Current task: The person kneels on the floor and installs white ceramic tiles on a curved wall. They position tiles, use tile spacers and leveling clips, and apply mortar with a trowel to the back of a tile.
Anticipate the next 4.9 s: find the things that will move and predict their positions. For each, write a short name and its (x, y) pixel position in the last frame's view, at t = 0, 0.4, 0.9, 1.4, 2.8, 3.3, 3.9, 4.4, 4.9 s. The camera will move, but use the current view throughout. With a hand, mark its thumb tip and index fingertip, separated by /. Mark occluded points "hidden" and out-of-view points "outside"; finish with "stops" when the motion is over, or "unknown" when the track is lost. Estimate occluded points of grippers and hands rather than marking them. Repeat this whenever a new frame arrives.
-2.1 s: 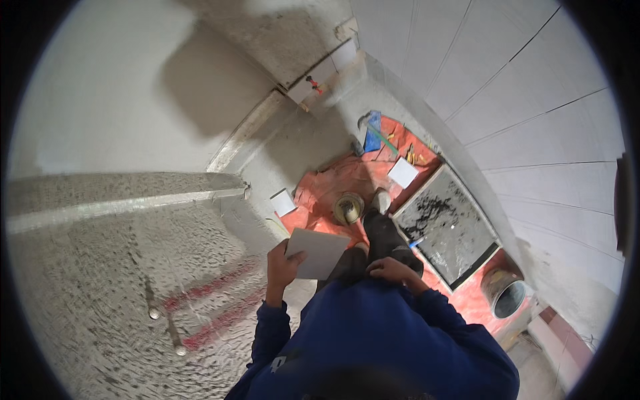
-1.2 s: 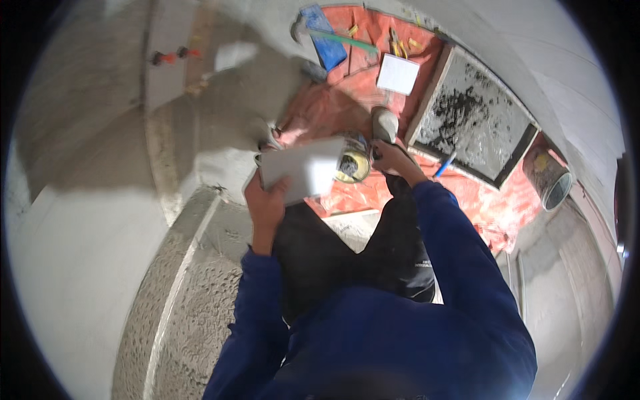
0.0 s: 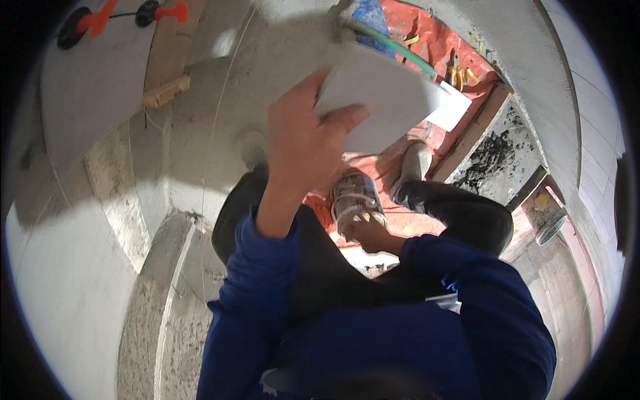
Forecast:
white square ceramic tile: (376, 98) (389, 111) (356, 123) (318, 98) (377, 65) (377, 68) (380, 80) stops
left hand: (364, 114)/(348, 92) (373, 128)/(359, 101) (342, 136)/(331, 107) (307, 110)/(296, 89) (97, 123)/(88, 121) (89, 115)/(82, 117) (87, 125)/(87, 124) stops
right hand: (357, 240)/(348, 232) (354, 230)/(345, 223) (362, 119)/(364, 99) (369, 58)/(346, 57) (391, 80)/(397, 79) (396, 78)/(398, 81) unknown

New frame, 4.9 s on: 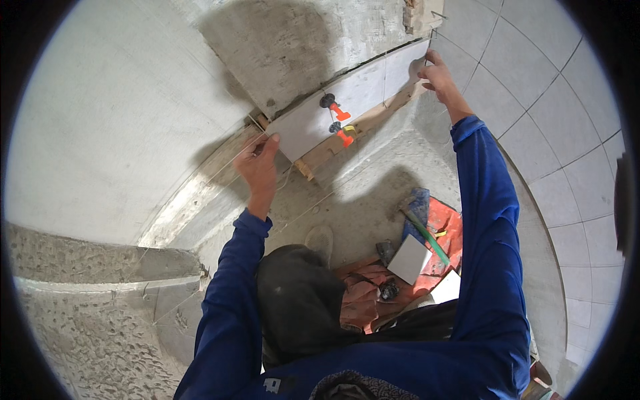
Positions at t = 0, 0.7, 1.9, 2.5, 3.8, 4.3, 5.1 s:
left hand: (276, 137)/(270, 134) (276, 133)/(268, 129) (238, 130)/(238, 124) (267, 132)/(257, 128) (284, 128)/(280, 124) stops
right hand: (420, 71)/(423, 52) (435, 144)/(436, 139) (475, 263)/(479, 265) (485, 249)/(485, 251) (308, 156)/(311, 163) (309, 158)/(311, 165) (310, 155)/(314, 160)

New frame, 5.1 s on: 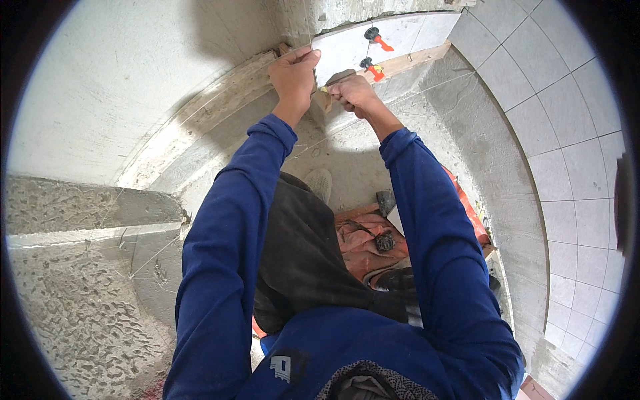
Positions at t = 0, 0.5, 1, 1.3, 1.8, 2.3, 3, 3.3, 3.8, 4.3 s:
left hand: (317, 53)/(312, 50) (318, 53)/(311, 51) (318, 52)/(313, 50) (317, 54)/(311, 51) (318, 65)/(308, 61) (317, 70)/(310, 70) (317, 70)/(311, 70) (318, 70)/(308, 69) (320, 71)/(311, 69) (319, 86)/(313, 84)
right hand: (330, 89)/(333, 94) (328, 89)/(332, 94) (330, 89)/(332, 95) (328, 89)/(331, 94) (329, 93)/(336, 90) (325, 92)/(328, 86) (325, 92)/(328, 88) (324, 93)/(327, 89) (325, 94)/(330, 87) (410, 217)/(411, 210)

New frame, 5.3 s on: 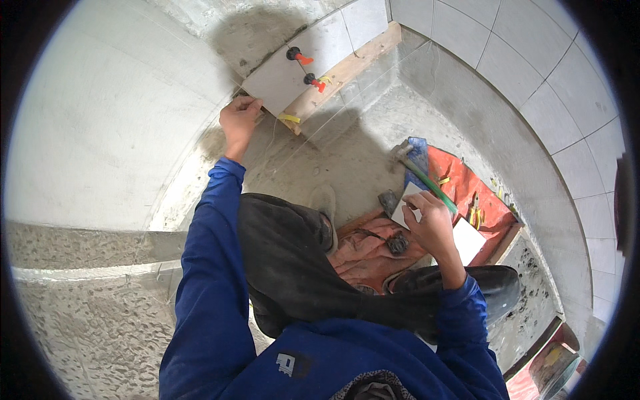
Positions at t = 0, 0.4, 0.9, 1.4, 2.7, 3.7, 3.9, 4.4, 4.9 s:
left hand: (259, 101)/(254, 101) (257, 99)/(253, 100) (253, 97)/(248, 96) (262, 117)/(258, 111) (268, 131)/(261, 129) (279, 114)/(273, 117) stops
right hand: (408, 208)/(408, 200) (434, 195)/(434, 187) (467, 179)/(470, 173) (471, 216)/(476, 219) (411, 223)/(427, 197) (385, 129)/(386, 121) (343, 94)/(347, 89) (319, 81)/(324, 81) (321, 82)/(325, 83)

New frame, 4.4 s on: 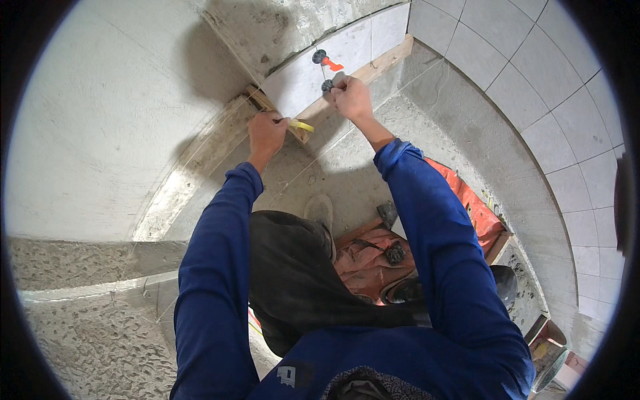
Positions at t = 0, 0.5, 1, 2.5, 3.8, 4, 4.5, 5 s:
left hand: (289, 120)/(280, 121) (289, 119)/(280, 120) (284, 122)/(277, 119) (286, 120)/(277, 122) (271, 101)/(265, 104) stops
right hand: (332, 88)/(336, 89) (332, 89)/(336, 90) (331, 91)/(337, 89) (331, 91)/(334, 91) (328, 63)/(330, 72) (323, 56)/(324, 64) stops

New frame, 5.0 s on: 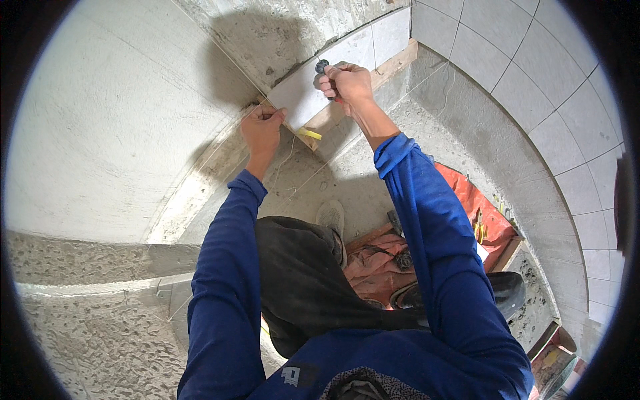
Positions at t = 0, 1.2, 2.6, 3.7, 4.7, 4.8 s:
white square ceramic tile: (482, 253) (482, 253) (482, 253) (494, 232) (487, 228) (486, 228)
left hand: (284, 109)/(277, 114) (284, 111)/(276, 114) (299, 201)/(290, 204) (365, 196)/(358, 195) (327, 203)/(322, 206) (326, 201)/(323, 204)
right hand: (327, 67)/(327, 72) (323, 63)/(325, 70) (449, 241)/(459, 227) (493, 215)/(487, 216) (486, 246)/(492, 244) (482, 248)/(489, 247)

